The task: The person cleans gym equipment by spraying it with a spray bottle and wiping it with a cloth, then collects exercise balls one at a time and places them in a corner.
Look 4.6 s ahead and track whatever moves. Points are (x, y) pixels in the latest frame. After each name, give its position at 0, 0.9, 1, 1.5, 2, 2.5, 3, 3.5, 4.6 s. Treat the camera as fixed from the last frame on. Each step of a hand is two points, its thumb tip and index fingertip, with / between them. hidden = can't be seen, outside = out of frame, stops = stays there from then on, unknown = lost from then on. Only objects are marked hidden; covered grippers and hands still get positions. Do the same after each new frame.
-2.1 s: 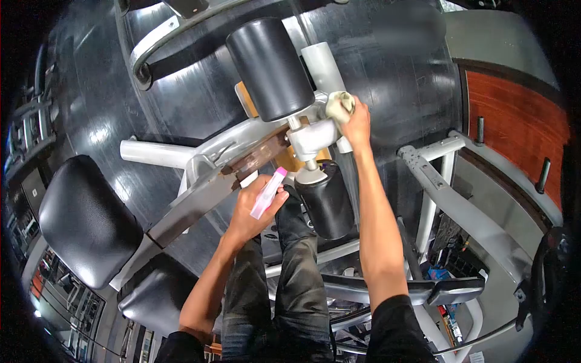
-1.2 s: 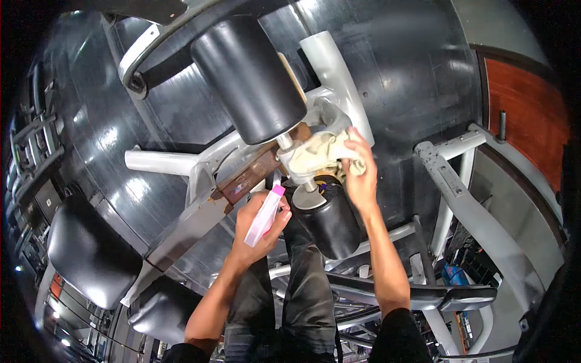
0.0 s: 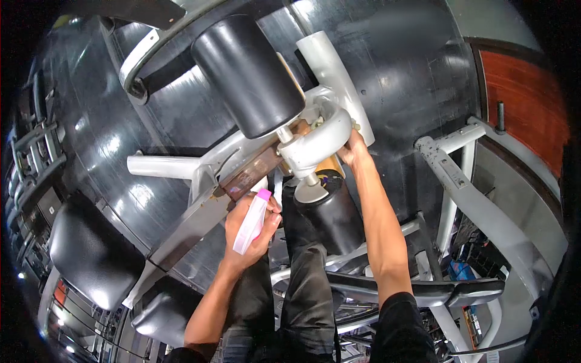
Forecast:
clear spray bottle with pink nozzle: (253, 221) (218, 270) (220, 275) (221, 289) (203, 301) (191, 322) (189, 358) outside outside
beige cleaning cloth: (352, 127) (309, 132) (312, 125) (266, 171) (289, 161) (277, 171) (262, 235) (231, 311) outside
left hand: (277, 214)/(272, 208) (245, 262)/(238, 255) (247, 265)/(240, 259) (247, 279)/(239, 273) (224, 292)/(219, 286) (211, 318)/(207, 314) (209, 357)/(196, 349) outside outside
right hand: (342, 122)/(333, 121) (314, 163)/(305, 141) (308, 147)/(306, 126) (295, 191)/(275, 181) (296, 187)/(278, 170) (303, 206)/(288, 183) (268, 235)/(273, 216) (236, 328)/(241, 303) outside

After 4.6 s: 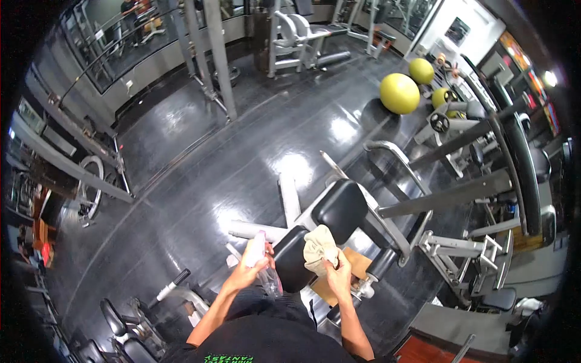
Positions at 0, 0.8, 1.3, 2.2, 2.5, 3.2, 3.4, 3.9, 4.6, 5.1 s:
clear spray bottle with pink nozzle: (262, 263) (145, 187) (170, 166) (202, 160) (223, 178) (225, 192) (225, 191) (225, 191) hidden hidden
beige cleaning cloth: (320, 250) (218, 207) (214, 194) (215, 183) (226, 198) (231, 205) (231, 205) (231, 205) hidden hidden
left hand: (268, 260)/(267, 245) (152, 191)/(156, 178) (175, 175)/(180, 160) (203, 169)/(206, 161) (221, 182)/(226, 177) (219, 191)/(228, 189) (211, 187)/(220, 183) (181, 146)/(191, 138) (235, 71)/(242, 72) (288, 51)/(291, 54)
right hand: (324, 259)/(326, 250) (217, 213)/(222, 203) (212, 202)/(216, 194) (208, 187)/(215, 187) (222, 200)/(225, 203) (222, 205)/(225, 210) (217, 203)/(218, 205) (205, 163)/(210, 164) (253, 95)/(258, 96) (316, 76)/(317, 76)

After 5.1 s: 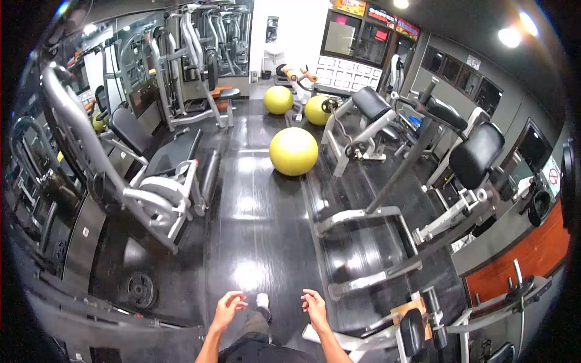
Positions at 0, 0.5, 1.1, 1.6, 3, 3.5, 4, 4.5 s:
yellow exercise ball: (293, 152) (293, 152) (293, 152) (293, 152) (277, 157) (286, 152) (286, 153) (284, 162)
left hand: (239, 297)/(243, 293) (265, 197)/(268, 202) (281, 136)/(281, 138) (286, 129)/(286, 129) (255, 151)/(252, 153) (265, 143)/(262, 150) (269, 144)/(261, 148) (262, 148)/(260, 156)
right hand: (306, 295)/(303, 291) (308, 206)/(305, 207) (316, 147)/(314, 149) (307, 135)/(307, 138) (298, 151)/(305, 157) (302, 144)/(310, 151) (304, 148)/(309, 150) (310, 153)/(310, 161)

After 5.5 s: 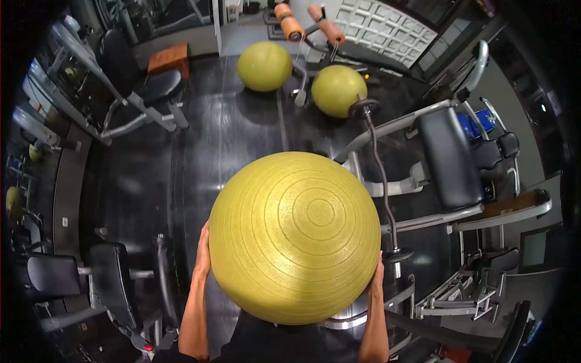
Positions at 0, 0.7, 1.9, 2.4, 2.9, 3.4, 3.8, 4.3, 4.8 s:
yellow exercise ball: (294, 238) (276, 149) (229, 17) outside outside outside outside outside outside
left hand: (204, 229)/(213, 220) (168, 149)/(182, 144) (175, 29)/(181, 32) (189, 7)/(193, 11) outside outside outside outside outside
right hand: (381, 253)/(368, 250) (386, 178)/(366, 169) (293, 25)/(287, 32) (283, 2)/(277, 9) outside outside outside outside outside

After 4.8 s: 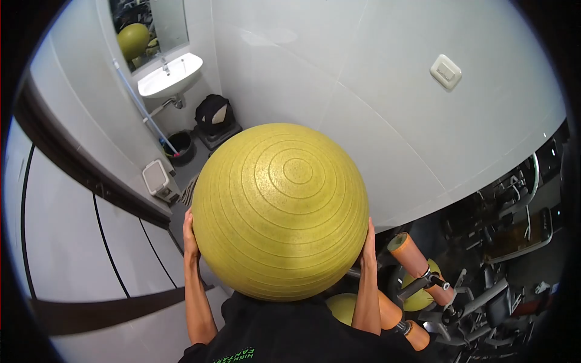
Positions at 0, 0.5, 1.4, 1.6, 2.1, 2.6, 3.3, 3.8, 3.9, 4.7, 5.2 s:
yellow exercise ball: (281, 211) (260, 166) (239, 133) (236, 139) (229, 137) (230, 127) (231, 127) (242, 128) stops
left hand: (189, 216)/(199, 206) (187, 147)/(196, 145) (199, 105)/(206, 113) (202, 115)/(206, 121) (201, 117)/(206, 122) (216, 107)/(215, 113) (216, 110)/(213, 111) (215, 118)/(219, 117) (221, 125)/(225, 127) (266, 214)/(270, 223) (328, 281)/(328, 288)
right hand: (371, 220)/(358, 217) (338, 187)/(327, 186) (285, 159)/(281, 163) (270, 164)/(270, 168) (252, 158)/(254, 165) (244, 139)/(245, 154) (245, 143)/(248, 155) (236, 158)/(236, 160) (234, 169)/(235, 170) (232, 283)/(238, 279) (296, 325)/(301, 323)

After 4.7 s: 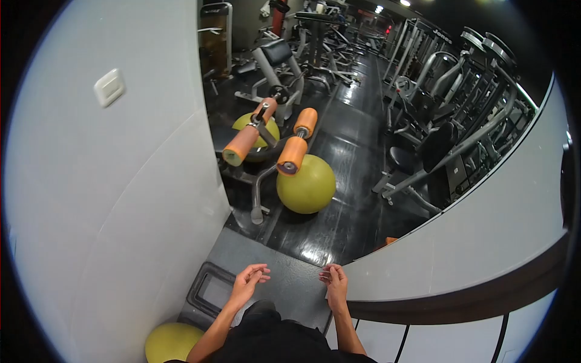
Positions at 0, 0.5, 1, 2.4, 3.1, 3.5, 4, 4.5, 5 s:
yellow exercise ball: (306, 184) (306, 184) (306, 184) (311, 191) (304, 193) (319, 193) (322, 195) (327, 200) (326, 199)
left hand: (260, 271)/(266, 265) (289, 200)/(293, 199) (319, 166)/(320, 168) (304, 178)/(299, 173) (298, 170)/(289, 168) (297, 180)/(289, 184) (306, 187)/(295, 189) (306, 182)/(299, 188) (303, 178)/(300, 184)
right hand: (333, 268)/(327, 266) (334, 208)/(330, 206) (347, 180)/(346, 181) (324, 206)/(336, 204) (335, 200)/(327, 206) (348, 188)/(349, 194) (349, 184)/(353, 190) (356, 188)/(359, 195) (356, 191)/(357, 198)

